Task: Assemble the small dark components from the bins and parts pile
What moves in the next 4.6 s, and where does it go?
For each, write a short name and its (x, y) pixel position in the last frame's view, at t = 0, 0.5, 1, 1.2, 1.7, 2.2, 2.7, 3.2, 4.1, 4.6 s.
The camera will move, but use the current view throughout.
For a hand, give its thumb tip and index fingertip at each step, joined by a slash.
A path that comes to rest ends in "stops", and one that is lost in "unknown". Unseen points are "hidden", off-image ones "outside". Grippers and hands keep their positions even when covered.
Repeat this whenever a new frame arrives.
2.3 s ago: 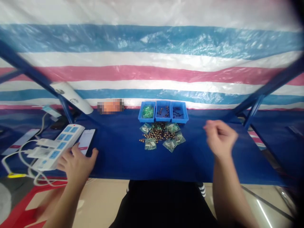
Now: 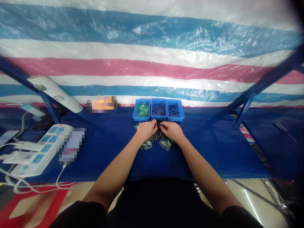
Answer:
left hand: (156, 126)/(155, 125) (158, 124)/(157, 125) (159, 123)/(159, 122) stops
right hand: (161, 128)/(160, 126) (161, 125)/(158, 123) (162, 124)/(160, 124) stops

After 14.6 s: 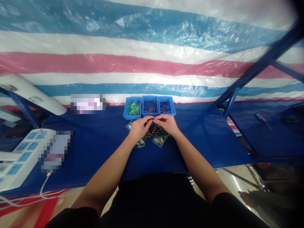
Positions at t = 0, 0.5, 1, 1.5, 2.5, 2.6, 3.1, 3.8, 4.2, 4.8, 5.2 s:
small dark component: (153, 118) (153, 116) (153, 117) (153, 117) (166, 110) (165, 108) hidden hidden hidden hidden hidden
small clear bag of green parts: hidden hidden hidden hidden (161, 123) (161, 123) (160, 123) (157, 122) (156, 123) (154, 118) (153, 116)
right hand: (154, 121)/(154, 119) (156, 118)/(155, 114) (156, 119)/(155, 118) (156, 119)/(155, 117) (168, 109)/(168, 108) (168, 110)/(167, 110) (158, 127)/(159, 118) (158, 123)/(158, 123) (159, 123)/(159, 124) (156, 118)/(156, 119) (156, 119)/(157, 121)

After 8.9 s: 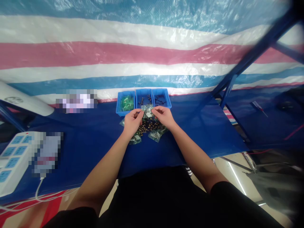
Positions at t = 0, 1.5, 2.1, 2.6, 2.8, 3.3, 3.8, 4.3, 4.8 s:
right hand: (151, 110)/(152, 111) (152, 111)/(152, 110) (151, 112)/(152, 110) (152, 112)/(153, 107) (152, 110)/(153, 105) (153, 109)/(152, 110) stops

